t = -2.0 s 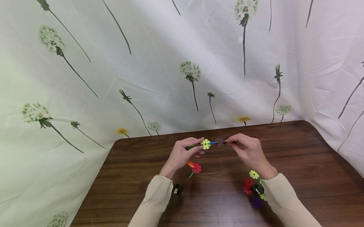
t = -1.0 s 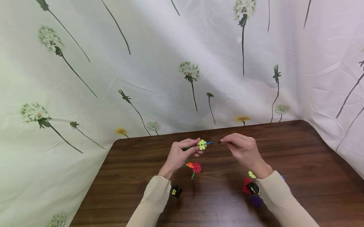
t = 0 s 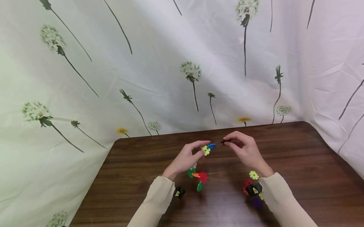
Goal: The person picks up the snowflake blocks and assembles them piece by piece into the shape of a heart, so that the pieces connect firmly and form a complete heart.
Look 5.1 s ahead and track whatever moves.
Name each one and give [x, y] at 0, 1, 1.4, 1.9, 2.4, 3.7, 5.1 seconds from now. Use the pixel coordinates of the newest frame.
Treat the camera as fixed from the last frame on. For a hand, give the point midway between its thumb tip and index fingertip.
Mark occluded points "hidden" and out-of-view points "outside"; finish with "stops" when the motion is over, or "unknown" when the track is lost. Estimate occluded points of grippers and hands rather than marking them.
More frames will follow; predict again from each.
chain of interlocked multicolored snowflake blocks: [195, 168] [192, 179] [190, 180] [189, 180] [188, 180] [187, 180] [196, 154]
dark brown snowflake block: [224, 142] [219, 146] [219, 148] [219, 150] [219, 151] [220, 152] [229, 143]
left hand: [200, 147] [208, 149] [209, 153] [210, 154] [211, 155] [211, 155] [196, 157]
right hand: [217, 142] [214, 147] [212, 150] [213, 151] [213, 152] [214, 153] [224, 143]

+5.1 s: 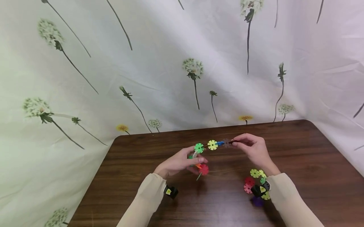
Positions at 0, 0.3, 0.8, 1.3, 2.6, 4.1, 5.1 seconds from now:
chain of interlocked multicolored snowflake blocks: [197, 153] [200, 155] [198, 151] [197, 147] [196, 143] stops
dark brown snowflake block: [231, 142] [233, 141] [228, 135] [219, 124] [208, 121] [206, 119] [206, 118]
red snowflake block: [248, 189] [248, 189] [248, 189] [247, 188] [218, 164] [216, 161] [214, 158]
left hand: [197, 156] [199, 159] [197, 153] [195, 146] [196, 141] [201, 142] [198, 140]
right hand: [226, 142] [227, 140] [234, 168] [238, 188] [212, 163] [209, 159] [208, 155]

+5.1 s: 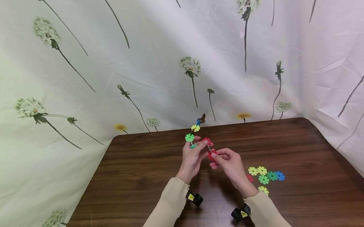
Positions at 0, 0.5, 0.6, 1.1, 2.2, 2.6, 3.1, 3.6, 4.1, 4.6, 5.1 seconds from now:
chain of interlocked multicolored snowflake blocks: [191, 141] [187, 141] [187, 142] [187, 142] [188, 143] [189, 144] [190, 143] [190, 144] [194, 147] [203, 158] [201, 159]
dark brown snowflake block: [204, 117] [200, 118] [200, 118] [201, 119] [203, 120] [203, 120] [202, 120] [203, 120] [206, 123] [214, 142] [218, 143]
red snowflake block: [212, 156] [207, 156] [207, 156] [207, 158] [208, 160] [209, 160] [209, 160] [210, 161] [209, 165] [212, 177] [208, 181]
yellow snowflake block: [253, 171] [253, 171] [253, 171] [253, 171] [253, 170] [245, 165] [221, 163] [219, 160] [217, 163] [218, 176] [215, 181]
left hand: [196, 139] [191, 140] [191, 140] [191, 141] [193, 142] [193, 143] [195, 143] [195, 143] [190, 140] [196, 153] [193, 159]
right hand: [206, 154] [233, 153] [238, 157] [244, 171] [246, 172] [239, 165] [215, 165] [212, 162] [209, 164] [210, 178] [208, 181]

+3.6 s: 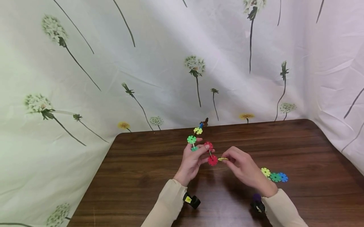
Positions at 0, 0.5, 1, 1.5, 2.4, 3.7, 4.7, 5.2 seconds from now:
chain of interlocked multicolored snowflake blocks: [193, 143] [197, 146] [206, 157] [204, 159] [201, 162] [200, 161] stops
dark brown snowflake block: [206, 120] [209, 123] [218, 141] [221, 143] [223, 141] stops
red snowflake block: [213, 160] [212, 164] [214, 176] [211, 180] [209, 180] [205, 178] [202, 175] [201, 176]
yellow snowflake block: [222, 159] [220, 163] [220, 175] [218, 180] [215, 180] [212, 179] [208, 178] [208, 178]
red snowflake block: [251, 179] [251, 179] [251, 179] [251, 179] [251, 179] hidden [246, 178] [225, 180]
left hand: [198, 142] [193, 139] [199, 152] [196, 158] [202, 180] [198, 178] [196, 176] [196, 175]
right hand: [215, 161] [212, 164] [213, 177] [210, 180] [208, 180] [215, 177] [237, 179] [217, 179]

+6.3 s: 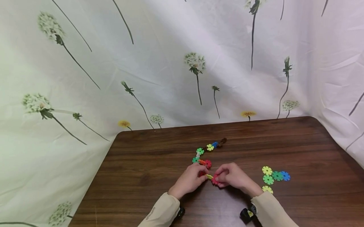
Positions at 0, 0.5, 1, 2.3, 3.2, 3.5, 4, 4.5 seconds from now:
yellow snowflake block: [267, 170] [267, 170] [267, 170] [267, 170] [266, 169] [265, 167] [257, 164] [234, 168]
right hand: [208, 178] [208, 178] [208, 177] [209, 173] [257, 167] [257, 168] [249, 165] [226, 168]

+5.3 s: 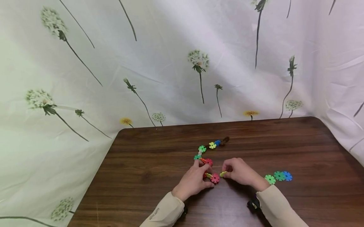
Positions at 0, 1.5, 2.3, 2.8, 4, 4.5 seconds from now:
yellow snowflake block: [209, 175] [209, 175] [209, 175] [205, 175] [199, 174] [200, 174]
red snowflake block: [215, 178] [213, 179] [213, 179] [210, 178] [204, 178] [205, 178]
yellow snowflake block: [224, 173] [220, 174] [219, 174] [216, 174] [211, 176] [212, 176]
light green snowflake block: [270, 180] [270, 180] [270, 180] [270, 180] [268, 177] [245, 170]
left hand: [206, 179] [205, 177] [204, 179] [201, 179] stops
right hand: [216, 174] [213, 175] [211, 175] [238, 167] [260, 178] [238, 169]

